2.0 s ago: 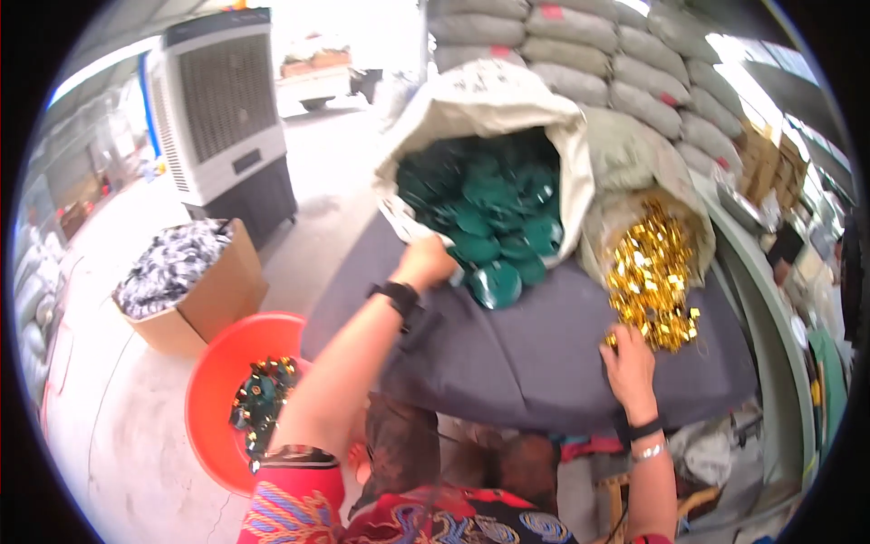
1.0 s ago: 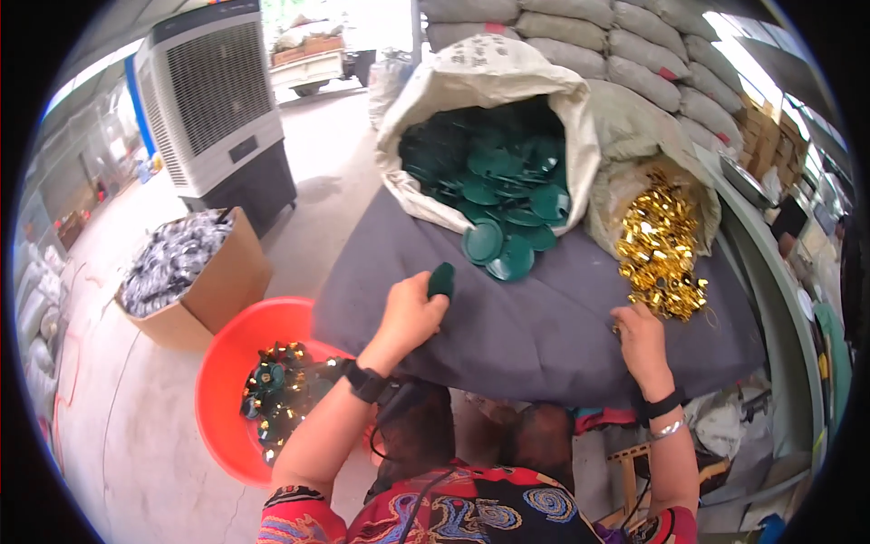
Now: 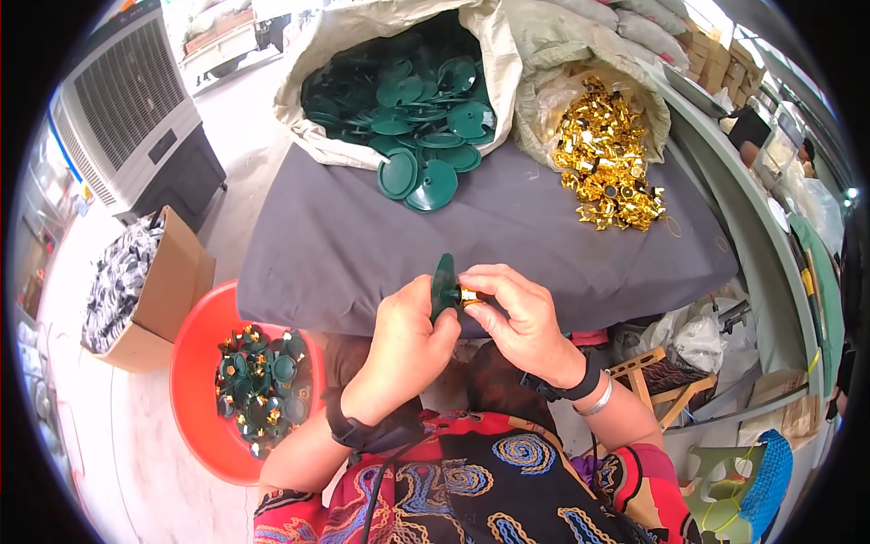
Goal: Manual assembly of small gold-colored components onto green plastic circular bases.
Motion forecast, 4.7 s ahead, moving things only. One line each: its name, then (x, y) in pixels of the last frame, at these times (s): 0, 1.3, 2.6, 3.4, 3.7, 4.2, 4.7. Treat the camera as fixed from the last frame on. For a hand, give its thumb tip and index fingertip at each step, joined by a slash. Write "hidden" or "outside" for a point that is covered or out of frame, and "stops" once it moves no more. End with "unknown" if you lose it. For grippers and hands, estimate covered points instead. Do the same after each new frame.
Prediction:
green plastic disc: (397, 174) (397, 174) (443, 292) (440, 303) (416, 299) hidden hidden
small gold cap: hidden (583, 208) (473, 302) (465, 311) hidden hidden hidden
left hand: (446, 312)/(442, 307) (316, 229)/(310, 201) (447, 311)/(453, 300) (452, 324)/(434, 320) (433, 338)/(420, 326) (172, 332)/(160, 320) (453, 203)/(445, 197)
right hand: (472, 308)/(467, 282) (580, 227)/(589, 202) (477, 316)/(470, 286) (476, 313)/(460, 290) (439, 317)/(429, 309) (549, 222)/(554, 202) (596, 222)/(598, 201)

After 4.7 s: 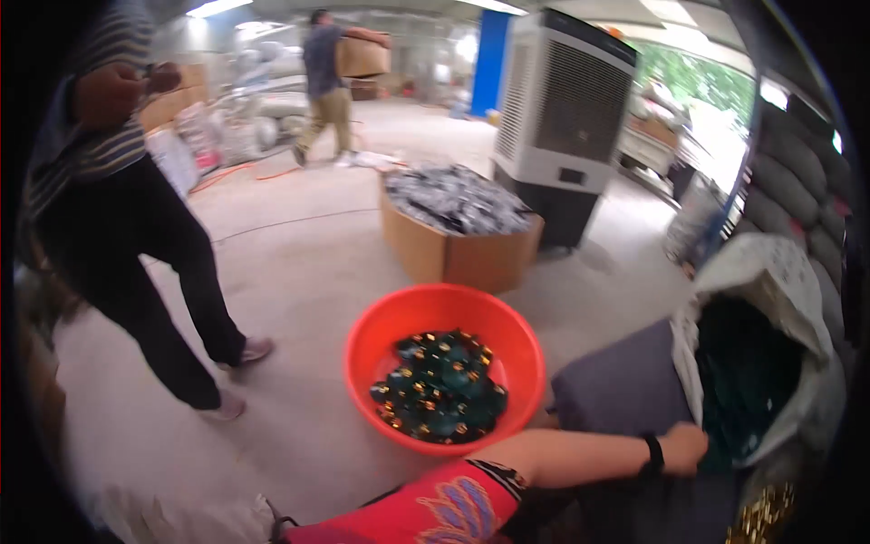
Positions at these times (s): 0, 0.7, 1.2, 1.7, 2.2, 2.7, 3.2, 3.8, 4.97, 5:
green plastic disc: (693, 448) (693, 455) (680, 452) (688, 454) (670, 497) (667, 502) (526, 343) hidden hidden hidden
small gold cap: hidden outside (678, 522) (679, 519) (671, 516) (655, 518) (522, 354) hidden hidden hidden
green plastic disc: hidden hidden hidden hidden (692, 453) (692, 453) (692, 453) (690, 464) (660, 461) (660, 460)
left hand: (687, 464)/(688, 455) (681, 460)/(687, 425) (671, 452)/(685, 422) (671, 455)/(691, 428) (660, 508)/(665, 504) (638, 521)/(650, 513) (525, 337)/(528, 328) (677, 473)/(686, 451) (642, 470)/(658, 460) (641, 469)/(656, 459)
right hand: outside outside/(714, 540) (672, 525)/(685, 514) (670, 524)/(684, 511) (660, 520)/(681, 507) (648, 516)/(654, 508) outside/(733, 538) outside stops

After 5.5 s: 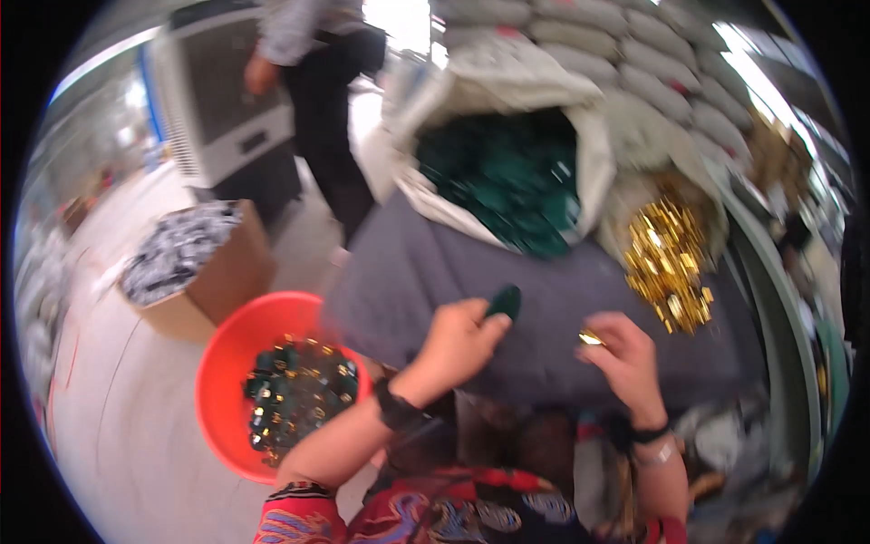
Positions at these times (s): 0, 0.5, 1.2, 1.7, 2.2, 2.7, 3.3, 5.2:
green plastic disc: (504, 306) (533, 348) (541, 346) hidden hidden hidden hidden hidden
small gold cap: (591, 337) (551, 354) (555, 356) hidden hidden hidden hidden hidden
green plastic disc: hidden hidden hidden hidden hidden (550, 244) (504, 309) (517, 350)
small gold cap: hidden hidden hidden hidden hidden hidden (642, 282) (528, 367)
left hand: (508, 320)/(503, 329) (526, 366)/(533, 365) (532, 370)/(523, 364) (256, 365)/(230, 341) (419, 275)/(420, 253) (543, 262)/(540, 246) (502, 302)/(492, 315) (518, 376)/(514, 369)
right hand: (592, 350)/(594, 328) (548, 365)/(549, 343) (547, 361)/(545, 353) (517, 358)/(510, 339) (542, 350)/(544, 335) (600, 344)/(605, 334) (636, 294)/(643, 282) (532, 369)/(526, 353)

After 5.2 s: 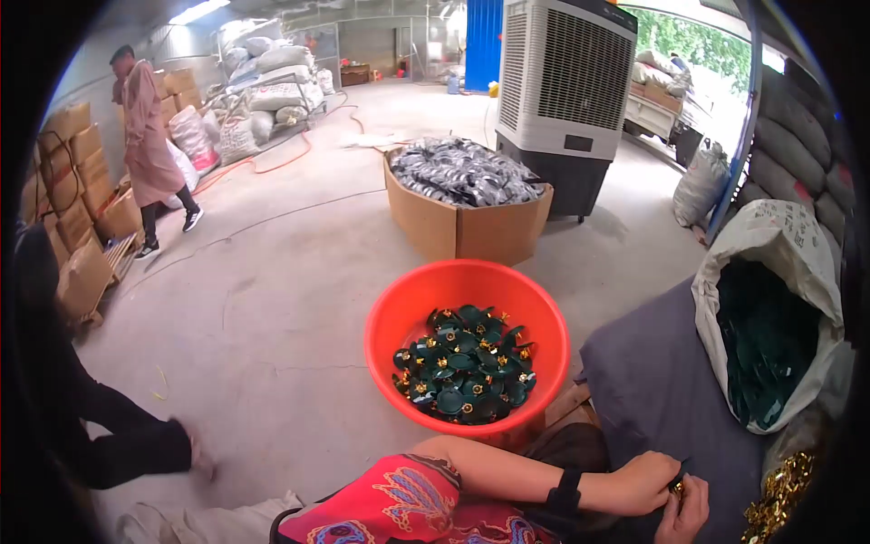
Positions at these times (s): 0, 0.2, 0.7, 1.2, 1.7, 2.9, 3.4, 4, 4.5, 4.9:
green plastic disc: (680, 471) (681, 473) (638, 382) hidden hidden hidden hidden hidden hidden hidden
small gold cap: (678, 487) (681, 485) (637, 401) hidden hidden hidden hidden hidden hidden hidden
green plastic disc: hidden hidden hidden hidden hidden (687, 475) (675, 484) (574, 331) hidden hidden
small gold cap: hidden hidden hidden hidden (739, 523) (688, 497) (677, 496) (573, 347) hidden hidden
left hand: (663, 489)/(665, 482) (663, 490)/(664, 480) (622, 396)/(626, 397) (667, 346)/(675, 333) (742, 410)/(740, 411) (676, 488)/(679, 489) (661, 496)/(674, 492) (570, 324)/(578, 322) (726, 403)/(742, 393) (739, 408)/(731, 407)
right hand: (679, 491)/(686, 477) (676, 489)/(683, 474) (678, 477)/(690, 463) (733, 517)/(756, 505) (728, 522)/(737, 528) (678, 504)/(698, 485) (671, 502)/(685, 492) (762, 495)/(774, 490) (775, 487)/(776, 483) (738, 493)/(739, 491)

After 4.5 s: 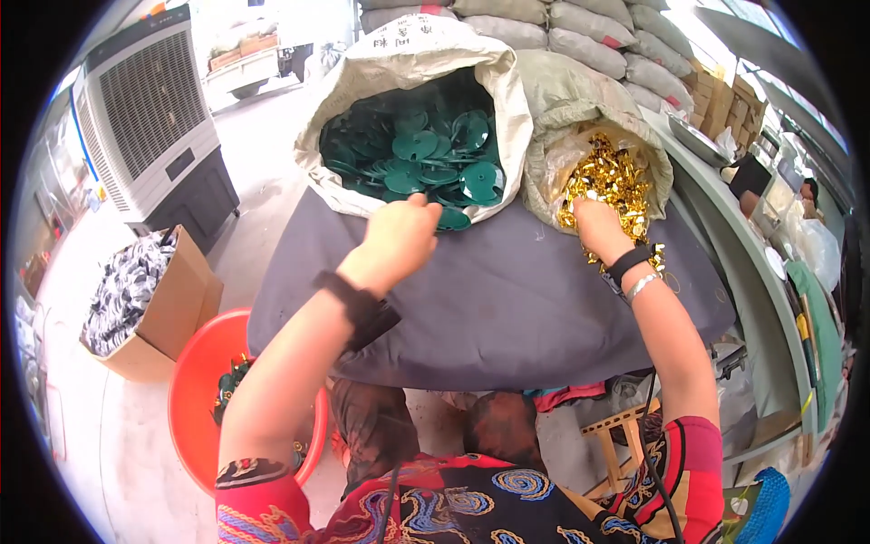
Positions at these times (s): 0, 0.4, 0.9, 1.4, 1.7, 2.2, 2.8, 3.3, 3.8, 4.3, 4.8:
green plastic disc: (447, 218) (444, 219) (437, 309) (461, 340) (457, 342) hidden hidden hidden hidden hidden hidden
small gold cap: hidden hidden (523, 304) (484, 345) (474, 352) hidden hidden hidden hidden hidden hidden
green plastic disc: hidden hidden hidden hidden hidden hidden (393, 177) (450, 303) (457, 336) (453, 348) (225, 366)
small gold cap: hidden hidden hidden hidden hidden hidden (589, 276) (512, 312) (490, 342) (472, 355) (241, 376)
left hand: (421, 239)/(429, 215) (438, 229)/(432, 236) (431, 322)/(429, 315) (464, 358)/(470, 346) (445, 377)/(453, 362) (200, 325)/(198, 298) (399, 187)/(380, 183) (450, 323)/(459, 313) (461, 364)/(473, 349) (456, 375)/(443, 366) (222, 370)/(227, 348)
right hand: (582, 216)/(580, 213) (534, 277)/(535, 273) (520, 315)/(522, 303) (484, 355)/(482, 333) (464, 358)/(454, 355) (623, 275)/(623, 249) (590, 286)/(593, 274) (516, 327)/(510, 306) (493, 357)/(491, 329) (471, 365)/(471, 345) (573, 302)/(579, 278)

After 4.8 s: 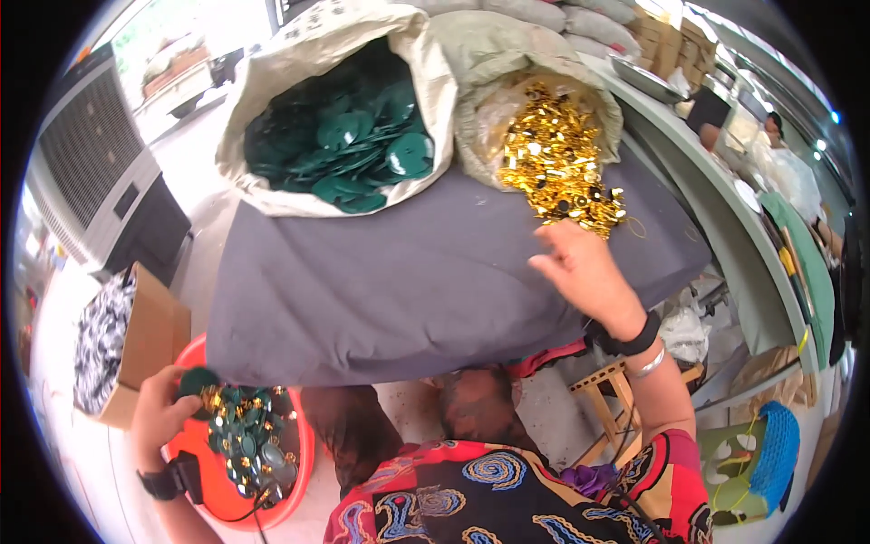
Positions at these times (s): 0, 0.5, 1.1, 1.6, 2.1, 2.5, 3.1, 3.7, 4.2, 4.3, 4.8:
green plastic disc: hidden (370, 200) (404, 278) (381, 344) (383, 347) (201, 403) hidden hidden hidden hidden hidden
small gold cap: hidden (568, 235) (529, 263) (417, 339) (408, 350) (210, 412) hidden hidden hidden hidden hidden
green plastic disc: hidden hidden hidden hidden hidden hidden (370, 198) (408, 297) (411, 317) (411, 321) (388, 344)
small gold cap: hidden hidden hidden hidden hidden hidden (560, 240) (440, 301) (443, 322) (439, 327) (395, 356)
left hand: (196, 395)/(197, 372) (358, 222)/(359, 215) (403, 300)/(392, 299) (383, 365)/(388, 347) (372, 379)/(374, 366) (166, 356)/(159, 331) (364, 188)/(349, 184) (410, 313)/(415, 300) (412, 337)/(416, 320) (417, 342)/(412, 332) (374, 371)/(377, 354)
right hand: (534, 267)/(537, 240) (580, 242)/(575, 225) (575, 245)/(562, 220) (404, 364)/(387, 331) (390, 367)/(383, 360) (556, 242)/(553, 220) (562, 244)/(563, 234) (442, 318)/(437, 288) (444, 341)/(436, 308) (442, 342)/(434, 311) (402, 354)/(396, 351)

